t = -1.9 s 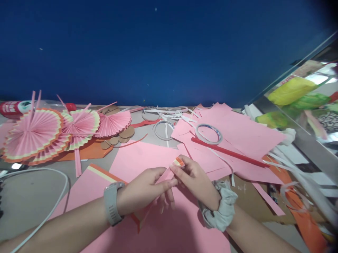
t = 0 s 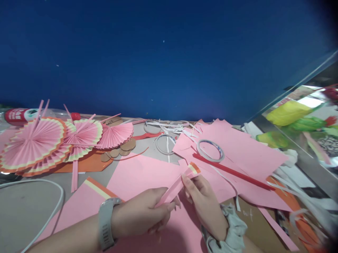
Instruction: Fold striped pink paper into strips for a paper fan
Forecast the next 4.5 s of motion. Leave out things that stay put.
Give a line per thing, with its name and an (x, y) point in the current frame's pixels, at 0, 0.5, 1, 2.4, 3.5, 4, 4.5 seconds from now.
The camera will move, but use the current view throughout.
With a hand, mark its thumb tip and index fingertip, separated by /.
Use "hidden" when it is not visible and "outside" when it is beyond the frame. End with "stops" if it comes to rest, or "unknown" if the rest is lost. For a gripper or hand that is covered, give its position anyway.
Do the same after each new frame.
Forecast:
pleated pink paper strip with orange and yellow ends: (173, 192) (174, 188) (174, 191) (187, 177) (189, 179) (184, 179) (183, 180)
left hand: (178, 203)/(178, 210) (175, 197)/(180, 203) (174, 199)/(181, 209) (172, 188)/(178, 205) (174, 194)/(181, 211) (176, 195)/(182, 210) (182, 222)/(191, 208)
right hand: (184, 173)/(186, 185) (186, 172)/(187, 183) (189, 170)/(191, 183) (181, 175)/(180, 181) (178, 181)/(182, 207) (178, 181)/(181, 206) (179, 179)/(181, 193)

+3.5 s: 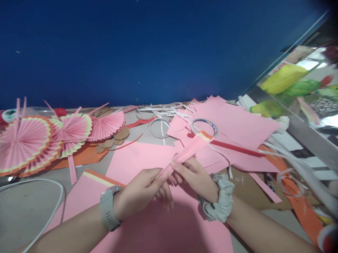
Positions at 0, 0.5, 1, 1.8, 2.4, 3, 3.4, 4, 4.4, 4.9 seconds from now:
pleated pink paper strip with orange and yellow ends: (183, 157) (178, 158) (176, 159) (174, 174) (178, 175) (160, 188) (162, 187) (164, 178) (162, 176) (166, 187)
left hand: (169, 172)/(177, 186) (171, 173)/(177, 185) (177, 195)/(186, 182) (179, 202)/(182, 212) (178, 213)/(189, 197) (166, 175)/(172, 188) (166, 170)/(167, 180) (164, 169)/(168, 179) (163, 168)/(167, 175) (168, 178)/(174, 183)
right hand: (172, 160)/(178, 182) (171, 160)/(176, 182) (172, 158)/(176, 171) (183, 146)/(185, 157) (195, 139)/(192, 150) (178, 158)/(168, 152) (167, 170)/(162, 166) unknown

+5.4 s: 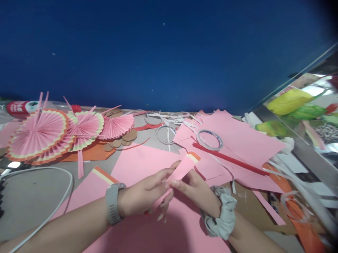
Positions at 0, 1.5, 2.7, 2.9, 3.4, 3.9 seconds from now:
pleated pink paper strip with orange and yellow ends: (172, 181) (169, 184) (178, 189) (177, 190) (180, 180) (184, 179)
left hand: (173, 180)/(183, 173) (179, 185)/(177, 188) (180, 186)/(179, 203) (177, 183)/(179, 206) (178, 179)/(172, 183) (180, 187)/(170, 203)
right hand: (171, 179)/(171, 176) (175, 171)/(173, 171) (177, 186)/(175, 187) (178, 186)/(177, 188) (185, 168)/(184, 173) (184, 165)/(186, 176)

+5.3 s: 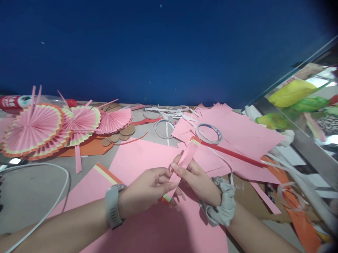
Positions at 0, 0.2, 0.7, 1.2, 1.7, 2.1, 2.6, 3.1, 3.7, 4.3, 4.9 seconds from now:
pleated pink paper strip with orange and yellow ends: (181, 169) (181, 167) (181, 169) (195, 153) (197, 156) (199, 158) (200, 156) (208, 167) (208, 167) (211, 172) (217, 186)
left hand: (180, 181)/(179, 185) (179, 179)/(180, 186) (177, 175)/(179, 191) (182, 185)/(178, 185) (170, 167)/(175, 178) (169, 165)/(174, 181) (168, 164)/(173, 179) (171, 169)/(172, 177) (167, 165)/(173, 178) (167, 165)/(170, 179) (168, 168)/(173, 185)
right hand: (174, 164)/(175, 173) (174, 163)/(175, 173) (174, 163)/(174, 170) (182, 157)/(183, 163) (174, 164)/(176, 172) (173, 164)/(176, 176) (172, 161)/(178, 175) (175, 165)/(178, 179) (173, 165)/(177, 177) (172, 166)/(177, 180) (170, 173)/(177, 187)

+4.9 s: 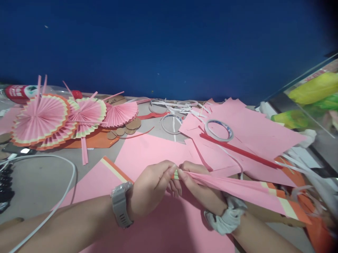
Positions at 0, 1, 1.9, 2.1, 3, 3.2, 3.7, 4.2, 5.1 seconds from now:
pleated pink paper strip with orange and yellow ends: (231, 186) (219, 170) (208, 166) (209, 165) (197, 164) (192, 167) stops
left hand: (176, 165)/(181, 183) (175, 165)/(173, 180) (182, 169)/(179, 185) (182, 170)/(181, 185) (186, 175)/(184, 189) (189, 176)/(187, 191) (188, 177)/(186, 191) (186, 176)/(180, 197) (188, 174)/(189, 193)
right hand: (178, 170)/(186, 185) (183, 162)/(187, 181) (182, 164)/(189, 179) (183, 162)/(189, 178) (190, 156)/(190, 171) (185, 161)/(188, 176) (185, 163)/(188, 181) stops

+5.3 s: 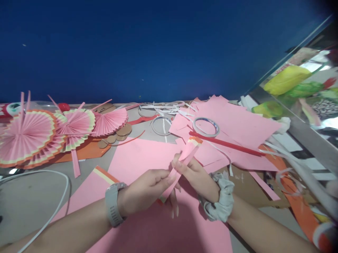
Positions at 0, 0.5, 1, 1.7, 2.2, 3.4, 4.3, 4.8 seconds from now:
pleated pink paper strip with orange and yellow ends: (178, 169) (177, 172) (170, 178) (171, 179) (171, 178) (176, 172) (169, 176) (167, 180)
left hand: (178, 175)/(179, 192) (179, 179)/(178, 196) (176, 177)/(174, 189) (173, 171)/(174, 190) (174, 172)/(177, 188) (173, 172)/(175, 178) (171, 168)/(173, 186) (174, 169)/(175, 182)
right hand: (175, 159)/(177, 175) (173, 161)/(175, 176) (172, 162)/(175, 173) (172, 161)/(175, 174) (170, 165)/(173, 179) (180, 165)/(178, 176) (175, 156)/(175, 172) (174, 158)/(176, 164)

